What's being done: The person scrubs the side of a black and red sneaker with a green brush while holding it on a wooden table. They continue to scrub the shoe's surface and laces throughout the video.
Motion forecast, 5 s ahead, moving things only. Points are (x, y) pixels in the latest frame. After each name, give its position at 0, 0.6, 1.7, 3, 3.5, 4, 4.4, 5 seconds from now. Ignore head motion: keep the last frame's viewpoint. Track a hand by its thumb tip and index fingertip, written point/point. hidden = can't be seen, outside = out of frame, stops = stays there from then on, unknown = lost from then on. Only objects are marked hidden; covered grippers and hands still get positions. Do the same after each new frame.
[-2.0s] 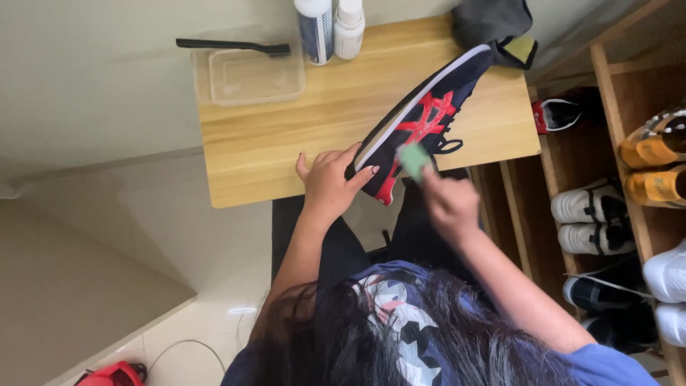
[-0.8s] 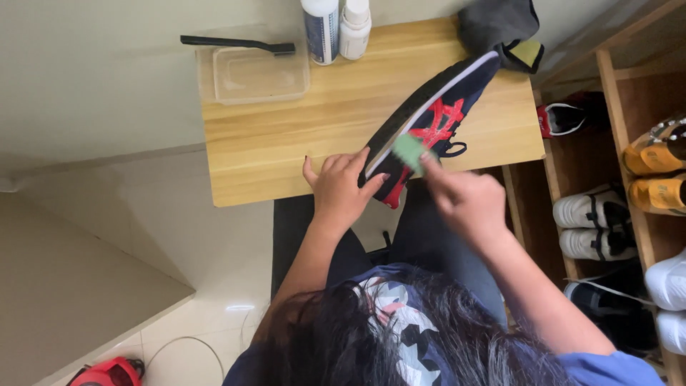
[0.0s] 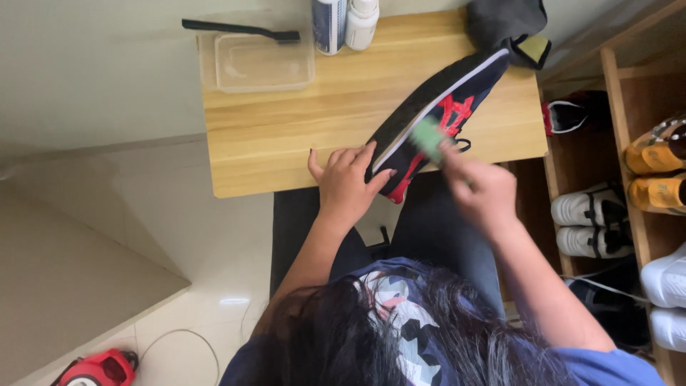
green scrub brush: (431, 142) (411, 163) (441, 137) (498, 97) (489, 103) (479, 105) (504, 91) (502, 94)
right hand: (448, 170)/(443, 156) (433, 185)/(424, 172) (469, 160)/(456, 144) (501, 122)/(504, 107) (504, 120)/(504, 106) (491, 121)/(500, 104) (511, 112)/(523, 90) (505, 116)/(516, 95)

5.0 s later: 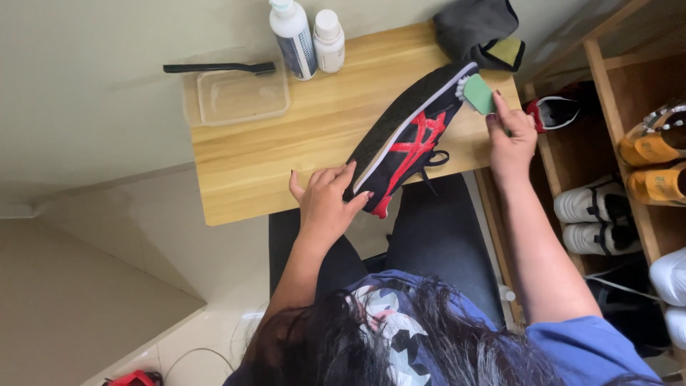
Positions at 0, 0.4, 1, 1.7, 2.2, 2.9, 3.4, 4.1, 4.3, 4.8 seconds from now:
green scrub brush: (480, 98) (453, 115) (459, 113) (476, 101) (469, 100) (478, 90) (472, 94) (461, 103) (480, 89) (483, 88)
right hand: (487, 119)/(494, 98) (466, 134)/(473, 113) (472, 131)/(479, 113) (488, 121)/(496, 101) (481, 119)/(489, 99) (486, 112)/(494, 92) (483, 115)/(489, 92) (475, 123)/(482, 101) (490, 113)/(499, 91) (492, 109)/(500, 87)

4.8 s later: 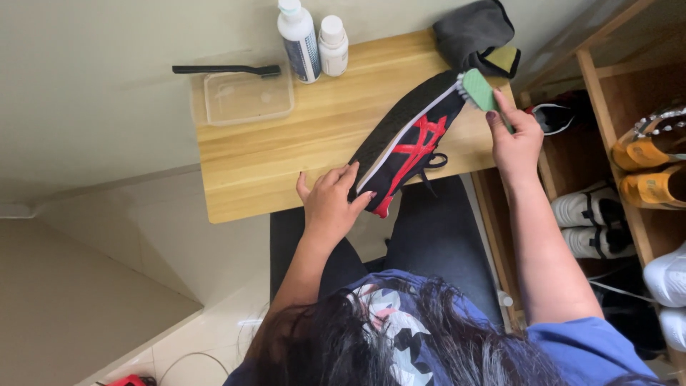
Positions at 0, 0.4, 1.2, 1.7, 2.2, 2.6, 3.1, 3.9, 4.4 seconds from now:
green scrub brush: (480, 93) (439, 138) (463, 116) (431, 141) (451, 122) (452, 124) (482, 91) (491, 86) (481, 90)
right hand: (489, 113)/(497, 92) (462, 143)/(465, 129) (471, 137)/(474, 120) (443, 153)/(445, 140) (461, 138)/(461, 130) (463, 138)/(469, 123) (486, 113)/(493, 99) (498, 109)/(501, 98) (489, 112)/(496, 100)

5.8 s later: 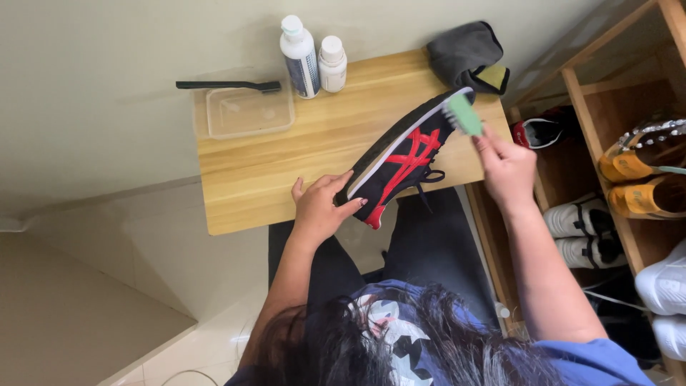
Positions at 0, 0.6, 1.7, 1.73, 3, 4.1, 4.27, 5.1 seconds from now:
green scrub brush: (464, 117) (477, 114) (458, 126) (466, 121) (434, 143) (390, 184) (415, 156) (408, 168)
right hand: (473, 136)/(481, 125) (485, 133)/(491, 121) (466, 147)/(476, 135) (474, 143)/(483, 130) (449, 162)/(453, 147) (404, 201)/(406, 184) (425, 180)/(429, 163) (423, 183)/(428, 184)

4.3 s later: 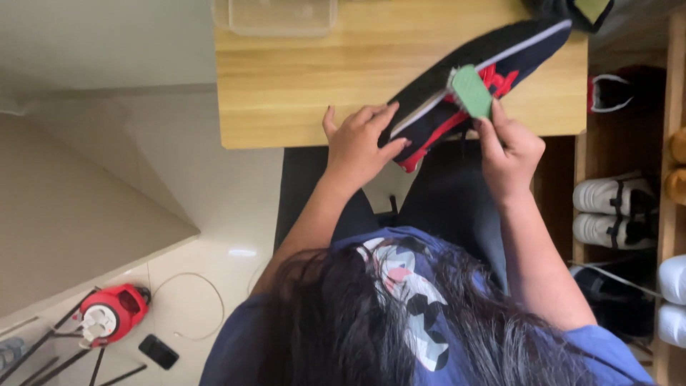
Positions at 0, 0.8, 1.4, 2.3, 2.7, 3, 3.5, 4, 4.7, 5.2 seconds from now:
green scrub brush: (472, 94) (459, 107) (463, 110) (470, 106) (472, 103) (466, 112) (471, 111) (439, 130) (454, 119) (435, 134)
right hand: (475, 125)/(486, 106) (474, 128)/(478, 131) (474, 133)/(481, 118) (479, 131)/(487, 117) (480, 130)/(487, 122) (476, 138)/(481, 129) (478, 136)/(489, 118) (450, 152)/(458, 133) (464, 142)/(475, 123) (446, 157)/(453, 137)

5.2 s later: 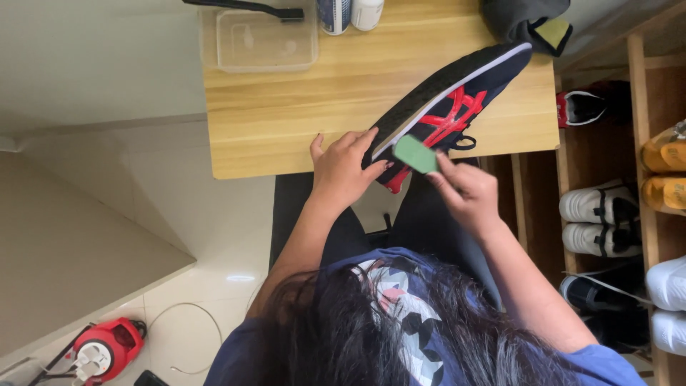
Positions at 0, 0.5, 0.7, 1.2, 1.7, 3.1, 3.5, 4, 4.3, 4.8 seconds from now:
green scrub brush: (418, 157) (460, 124) (425, 144) (397, 157) (442, 127) (450, 140) (477, 122) (474, 126) (474, 130) (463, 140)
right hand: (430, 177)/(435, 158) (469, 150)/(479, 129) (439, 164)/(444, 146) (417, 173)/(417, 155) (453, 151)/(459, 131) (460, 159)/(468, 146) (482, 146)/(493, 131) (479, 150)/(490, 135) (477, 154)/(490, 137) (474, 162)/(483, 147)

